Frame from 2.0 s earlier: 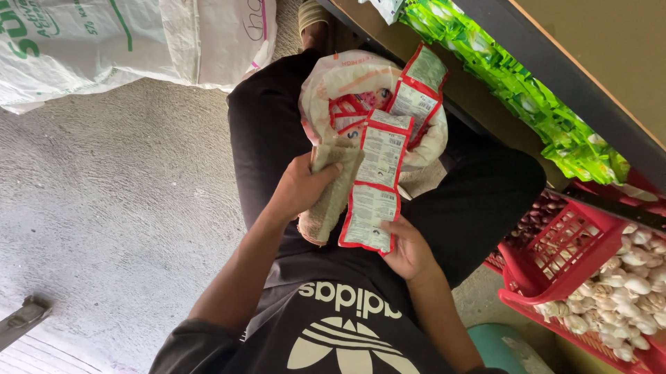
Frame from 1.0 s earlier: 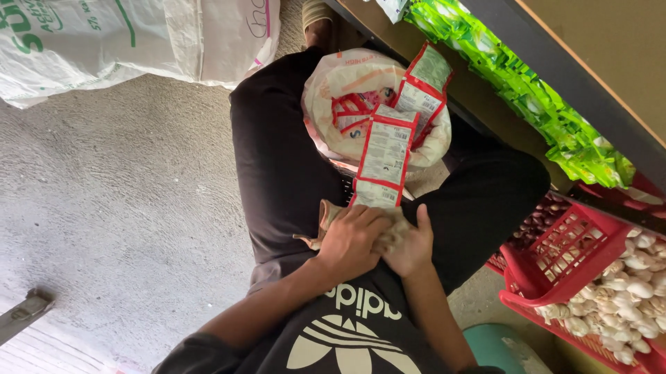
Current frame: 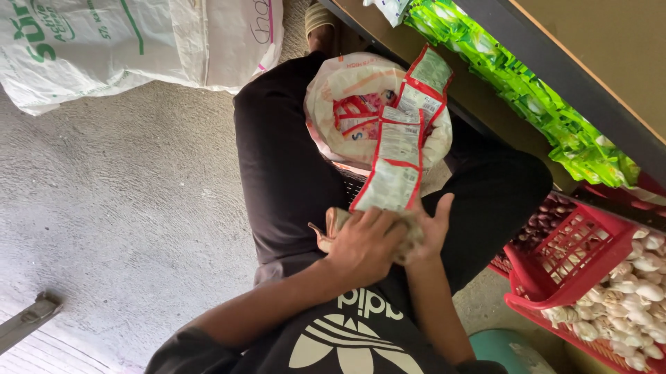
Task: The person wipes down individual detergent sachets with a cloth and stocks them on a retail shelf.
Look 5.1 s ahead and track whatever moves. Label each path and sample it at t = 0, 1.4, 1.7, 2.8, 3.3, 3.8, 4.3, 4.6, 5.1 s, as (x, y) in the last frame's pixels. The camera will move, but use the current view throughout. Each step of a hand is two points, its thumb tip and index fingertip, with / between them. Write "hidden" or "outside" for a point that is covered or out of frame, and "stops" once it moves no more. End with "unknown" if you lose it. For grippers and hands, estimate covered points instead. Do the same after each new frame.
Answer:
beige cloth: (373, 233) (377, 130) stops
strip of red Surf detergent sachets: (398, 161) (664, 185) outside (484, 249) (505, 249) hidden outside outside (597, 177)
left hand: (392, 243)/(399, 225) (446, 166)/(451, 143) (447, 198)/(452, 190) (450, 283)/(466, 286) (473, 259)/(495, 264) unknown

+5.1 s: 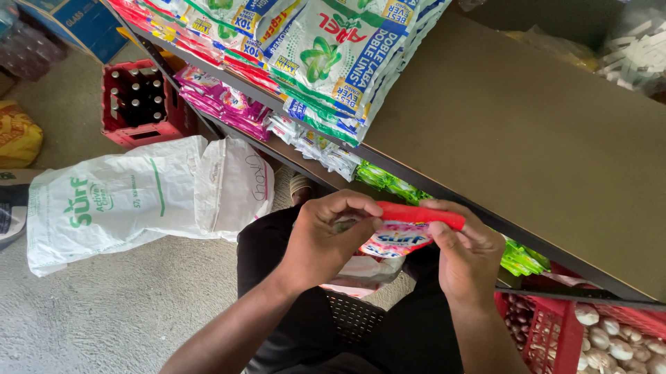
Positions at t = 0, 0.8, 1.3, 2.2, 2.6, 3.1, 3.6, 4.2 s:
strip of red Surf detergent sachets: (406, 229) (413, 239) (411, 249) (491, 244) (561, 237) (490, 149) (449, 131) (430, 115)
left hand: (378, 223)/(380, 214) (393, 241)/(397, 213) (391, 244)/(394, 226) (450, 211)/(460, 202) (504, 193)/(566, 176) (512, 60)/(534, 54) (401, 207)/(407, 194) (392, 177)/(393, 164)
right hand: (437, 225)/(435, 209) (428, 240)/(426, 224) (428, 245)/(425, 229) (412, 296)/(349, 305) (503, 238)/(454, 217) (518, 149)/(475, 130) (469, 89)/(466, 87) (464, 69)/(468, 56)

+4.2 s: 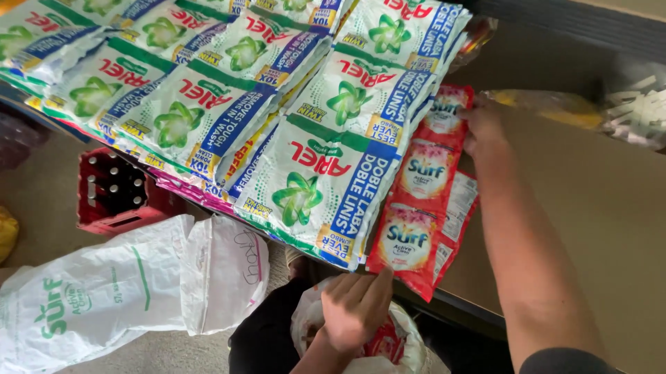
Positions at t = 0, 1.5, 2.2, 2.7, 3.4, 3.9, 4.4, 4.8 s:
strip of red Surf detergent sachets: (427, 175) (377, 166) (402, 163) (400, 165) (399, 167) (404, 178) stops
left hand: (391, 280)/(391, 268) (352, 277)/(348, 274) (358, 273)/(354, 269) (359, 270)/(354, 268) (368, 281)/(368, 268) (359, 259)/(370, 275) (356, 265)/(364, 281) (359, 266)/(364, 285)
right hand: (459, 107)/(462, 91) (396, 124)/(398, 118) (428, 120)/(436, 97) (431, 124)/(442, 102) (414, 184)/(430, 164) (422, 189)/(434, 169) (442, 155)/(449, 137) (449, 144)/(449, 120)

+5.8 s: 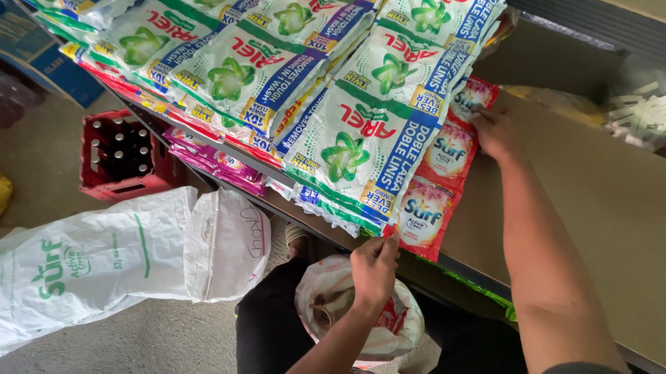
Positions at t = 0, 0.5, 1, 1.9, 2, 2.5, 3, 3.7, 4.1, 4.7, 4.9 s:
beige cloth: (333, 309) (333, 309) (333, 309) (349, 271) (351, 271) (376, 364) outside outside outside outside outside
strip of red Surf detergent sachets: (447, 153) (425, 245) stops
left hand: (394, 237)/(396, 255) (369, 342)/(368, 342) outside/(421, 351) (348, 275)/(350, 258) (344, 279)/(346, 260) outside/(366, 343) outside/(367, 356) (340, 350)/(349, 340) outside/(356, 368) outside/(359, 373) (341, 357)/(353, 355)
right hand: (474, 115)/(473, 109) (486, 197)/(495, 171) (407, 357)/(384, 336) (398, 345)/(380, 333) (397, 345)/(379, 333) outside/(374, 353) outside/(385, 363) outside/(395, 352) outside outside/(387, 348) outside/(363, 373)

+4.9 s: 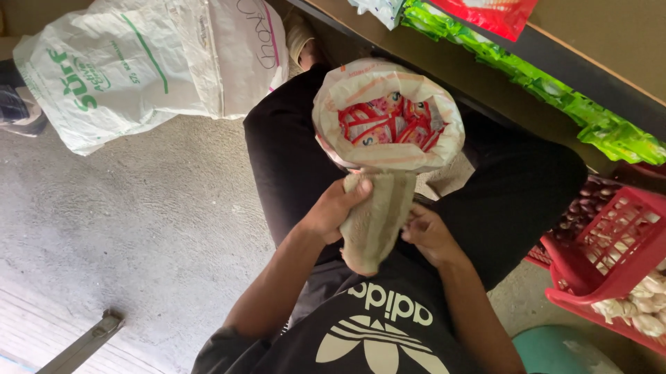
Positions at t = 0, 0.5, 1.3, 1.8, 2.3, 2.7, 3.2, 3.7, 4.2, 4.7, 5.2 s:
beige cloth: (376, 220) (376, 202) (365, 202) (405, 204) (412, 200) (418, 208) (417, 222) (433, 230) (424, 264) (419, 231) (413, 233)
left hand: (365, 181)/(382, 182) (348, 173)/(358, 172) (374, 193)/(366, 175) (430, 224)/(430, 201) (419, 207)/(409, 185) (414, 228)/(415, 208) (414, 249)/(410, 203) (402, 251)/(399, 220) (404, 255)/(407, 248) (400, 254)/(395, 234) (395, 262)/(400, 239)
right hand: (408, 235)/(398, 202) (407, 233)/(418, 185) (415, 224)/(415, 200) (428, 200)/(404, 178) (454, 201)/(412, 185) (443, 220)/(458, 183) (417, 237)/(425, 215) (427, 258)/(452, 243) (411, 295)/(446, 281) (440, 251)/(449, 222) (424, 266)/(418, 242)

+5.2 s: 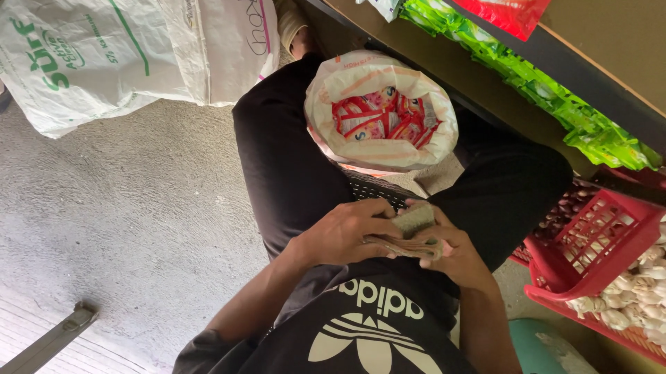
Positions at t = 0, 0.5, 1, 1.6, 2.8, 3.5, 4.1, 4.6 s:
beige cloth: (410, 232) (407, 222) (406, 215) (410, 208) (418, 209) (421, 222) (397, 246) (367, 261)
left hand: (391, 261)/(397, 238) (389, 236)/(390, 224) (379, 225)/(390, 216) (401, 225)/(396, 207) (411, 241)/(404, 210) (402, 235)/(402, 215) (365, 256)/(379, 198) (355, 281)/(375, 258)
right hand: (418, 266)/(413, 241) (423, 240)/(415, 227) (419, 225)/(413, 215) (421, 222)/(420, 213) (447, 201)/(441, 185) (443, 204)/(436, 190) (418, 231)/(423, 215) (356, 259)/(356, 231)

